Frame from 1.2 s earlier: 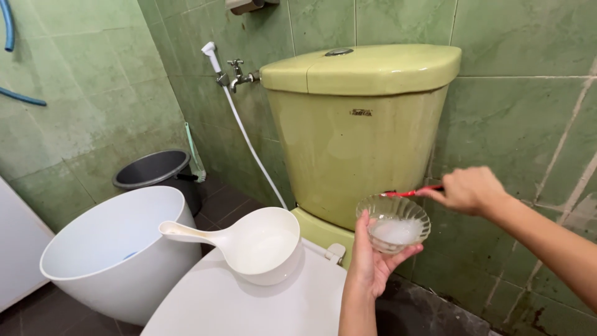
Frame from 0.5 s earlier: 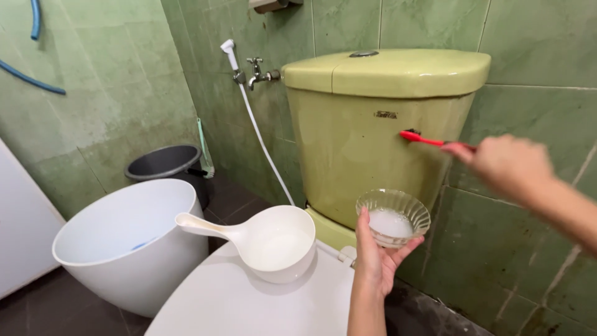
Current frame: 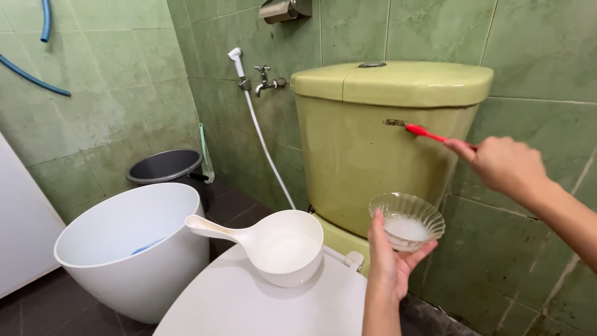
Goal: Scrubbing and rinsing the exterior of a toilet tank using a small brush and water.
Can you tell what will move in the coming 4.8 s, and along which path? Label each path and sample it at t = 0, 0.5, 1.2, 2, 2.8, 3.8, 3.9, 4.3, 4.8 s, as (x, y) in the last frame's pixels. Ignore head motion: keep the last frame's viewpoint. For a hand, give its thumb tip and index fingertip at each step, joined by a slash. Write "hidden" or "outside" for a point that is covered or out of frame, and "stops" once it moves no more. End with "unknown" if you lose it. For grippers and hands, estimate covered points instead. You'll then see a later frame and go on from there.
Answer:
red and black toothbrush: (446, 141) (466, 157) (435, 118) (435, 114) (399, 114) (432, 118) (398, 112) (422, 153) (423, 128)
small ribbed glass bowl: (406, 222) (406, 220) (410, 219) (404, 210) (398, 206) (377, 204) (379, 205) (386, 213) (380, 210)
left hand: (373, 212)/(394, 217) (373, 210)/(395, 215) (378, 208)/(399, 213) (366, 202)/(391, 206) (365, 197)/(370, 194) (345, 196)/(353, 194) (349, 196)/(355, 196) (352, 204)/(361, 202) (348, 201)/(359, 199)
right hand: (450, 148)/(490, 171) (473, 164)/(515, 173) (434, 123)/(474, 136) (431, 117)/(480, 136) (429, 131)/(393, 110) (464, 126)/(433, 109) (423, 125)/(397, 109) (437, 157)/(461, 168) (434, 141)/(466, 155)

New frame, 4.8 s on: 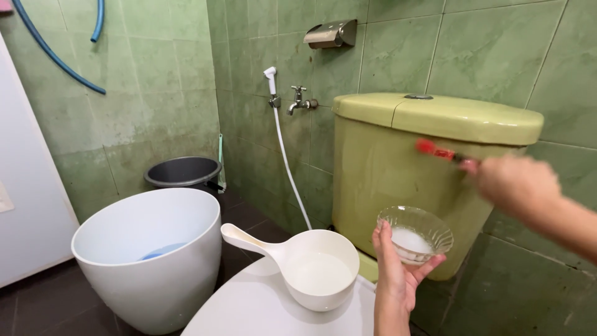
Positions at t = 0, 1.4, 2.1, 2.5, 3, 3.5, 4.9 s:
red and black toothbrush: (457, 157) (462, 175) (447, 223) (466, 184) (515, 167) (481, 189) (427, 277)
small ribbed glass bowl: (414, 235) (428, 243) (408, 251) (420, 267) (416, 258) (447, 261) (385, 295)
left hand: (383, 223)/(389, 223) (398, 229)/(403, 230) (380, 238)/(387, 240) (392, 250)/(398, 256) (389, 241)/(396, 250) (418, 247)/(442, 257) (364, 281)/(372, 290)
right hand: (469, 171)/(501, 187) (471, 180)/(506, 197) (462, 217)/(492, 225) (463, 207)/(499, 219) (508, 199)/(540, 211) (493, 186)/(529, 188) (417, 277)/(416, 304)

